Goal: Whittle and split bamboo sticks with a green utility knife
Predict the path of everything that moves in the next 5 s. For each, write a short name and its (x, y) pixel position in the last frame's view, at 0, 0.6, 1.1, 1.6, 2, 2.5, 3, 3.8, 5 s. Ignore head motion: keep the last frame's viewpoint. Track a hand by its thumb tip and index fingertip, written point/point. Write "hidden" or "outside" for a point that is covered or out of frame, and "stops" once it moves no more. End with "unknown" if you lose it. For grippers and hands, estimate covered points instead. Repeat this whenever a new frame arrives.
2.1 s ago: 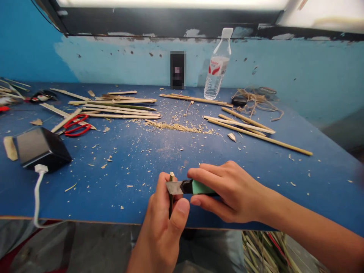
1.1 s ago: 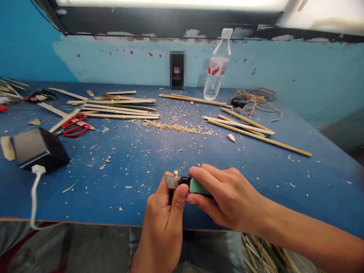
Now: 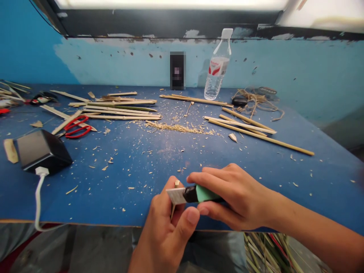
green and black utility knife: (204, 193) (202, 196) (198, 191) (199, 187) (202, 186) (198, 195) (201, 192) (201, 189) (201, 199)
split bamboo strip with green skin: (173, 211) (176, 209) (172, 200) (169, 201) (169, 230) (170, 211) (173, 207) (170, 202) (172, 214)
left hand: (194, 202)/(189, 197) (192, 193)/(199, 215) (188, 185)/(190, 209) (174, 195)/(179, 198) (169, 179)/(180, 198) (191, 199)/(187, 202) (189, 194)/(191, 201) (188, 183)/(180, 208) (192, 203)/(186, 194)
right hand: (197, 211)/(189, 186) (195, 212)/(187, 191) (189, 204)/(189, 182) (188, 203)/(188, 180) (193, 201)/(190, 178) (191, 216)/(186, 189) (194, 207)/(187, 182) (196, 196)/(190, 171) (194, 218)/(185, 195)

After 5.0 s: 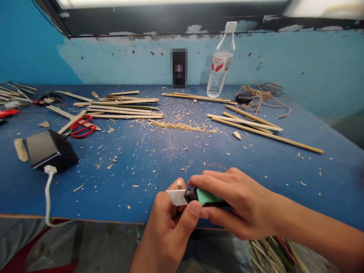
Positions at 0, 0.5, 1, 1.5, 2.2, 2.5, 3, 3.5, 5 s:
green and black utility knife: (205, 197) (202, 195) (202, 187) (214, 161) (226, 158) (256, 153) (226, 160) (219, 163) (216, 160)
split bamboo strip with green skin: (176, 212) (176, 204) (174, 198) (160, 234) (124, 239) (106, 150) (161, 138) stops
left hand: (197, 202)/(189, 192) (192, 191)/(197, 208) (192, 183)/(186, 208) (172, 174)/(174, 198) (192, 173)/(190, 192) (192, 183)/(196, 187) (182, 173)/(193, 177) (185, 172)/(188, 178) (183, 175)/(185, 180)
right hand: (198, 216)/(189, 194) (197, 209)/(189, 189) (196, 194)/(191, 174) (200, 169)/(201, 156) (219, 138)/(210, 152) (251, 121)/(233, 133) (202, 179)/(211, 179) (196, 173)/(199, 176) (193, 176)/(198, 179)

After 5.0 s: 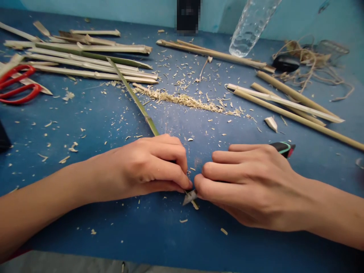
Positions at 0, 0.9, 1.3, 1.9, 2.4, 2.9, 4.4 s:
green and black utility knife: (245, 168) (246, 169) (251, 172) (249, 169) (249, 171) (248, 170) (251, 174)
left hand: (183, 187)/(188, 196) (186, 186)/(193, 190) (186, 186)/(191, 191) (183, 190)/(190, 194) (185, 189)/(194, 195) (187, 190)/(193, 195) (184, 188)/(194, 192)
right hand: (202, 191)/(208, 192) (200, 192)/(209, 183) (204, 191)/(212, 189) (201, 198)/(216, 199) (202, 197)/(213, 188) (198, 197)/(209, 187) (200, 197)/(211, 191)

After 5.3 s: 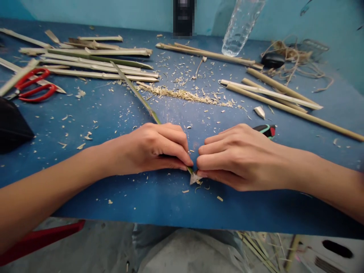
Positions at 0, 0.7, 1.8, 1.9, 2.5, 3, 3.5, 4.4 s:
green and black utility knife: (239, 149) (239, 151) (231, 149) (230, 150) (235, 149) (236, 151) (233, 152) (239, 154)
split bamboo strip with green skin: (154, 116) (150, 123) (143, 125) (142, 124) (147, 123) (147, 124) (147, 124) (148, 126)
left hand: (184, 166)/(192, 170) (182, 173)/(194, 168) (181, 172)/(188, 178) (182, 172)/(188, 179) (185, 173)/(190, 178) (186, 176)/(189, 176) (185, 176)/(187, 176) (187, 179)/(186, 177)
right hand: (198, 176)/(212, 178) (204, 171)/(210, 166) (191, 175)/(206, 175) (192, 176)/(203, 175) (201, 182)/(216, 181) (198, 173)/(210, 170) (198, 177)/(213, 177) (204, 193)/(222, 187)

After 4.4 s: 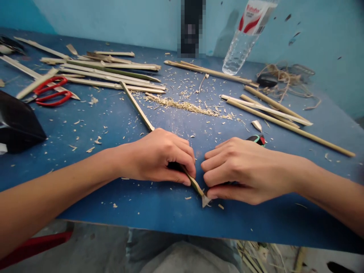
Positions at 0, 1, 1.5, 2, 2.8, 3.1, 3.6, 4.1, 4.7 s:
green and black utility knife: (239, 163) (236, 160) (234, 162) (234, 163) (241, 165) (236, 163) (232, 161) stops
left hand: (190, 185)/(189, 183) (191, 183)/(188, 184) (189, 183)/(187, 186) (190, 184)/(188, 188) (185, 185)/(188, 187) (187, 186)/(190, 189) (191, 184)/(191, 184) (189, 183)/(190, 189) (189, 184)/(187, 193)
right hand: (206, 199)/(223, 194) (193, 178)/(210, 178) (195, 191)/(212, 187) (196, 189)/(214, 189) (206, 197)/(227, 193) (201, 190)/(221, 187) (197, 183)/(214, 183) (196, 179)/(214, 181) (196, 185)/(212, 186)

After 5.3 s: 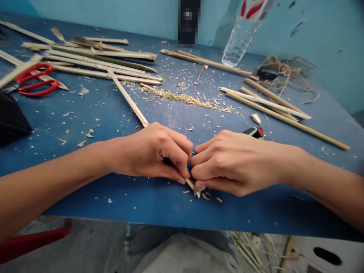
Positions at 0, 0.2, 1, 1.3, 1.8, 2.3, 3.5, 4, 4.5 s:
green and black utility knife: (234, 155) (243, 151) (234, 154) (237, 157) (238, 159) (239, 157) (243, 155) (237, 156) (236, 157)
split bamboo strip with green skin: (148, 127) (149, 128) (154, 125) (153, 126) (150, 126) (151, 127) (139, 125) (147, 126) (151, 126)
left hand: (187, 180)/(185, 186) (186, 180)/(184, 185) (189, 179)/(191, 180) (190, 178)/(190, 178) (187, 178)/(186, 182) (186, 181)/(185, 183) (185, 175)/(185, 174) (186, 174)/(185, 181) (186, 174)/(191, 181)
right hand: (197, 187)/(215, 186) (204, 193)/(220, 193) (194, 175)/(214, 177) (195, 180)/(217, 180) (196, 176)/(216, 180) (194, 186)/(213, 186) (201, 178)/(210, 177) (194, 178)/(209, 175) (194, 181)/(209, 180)

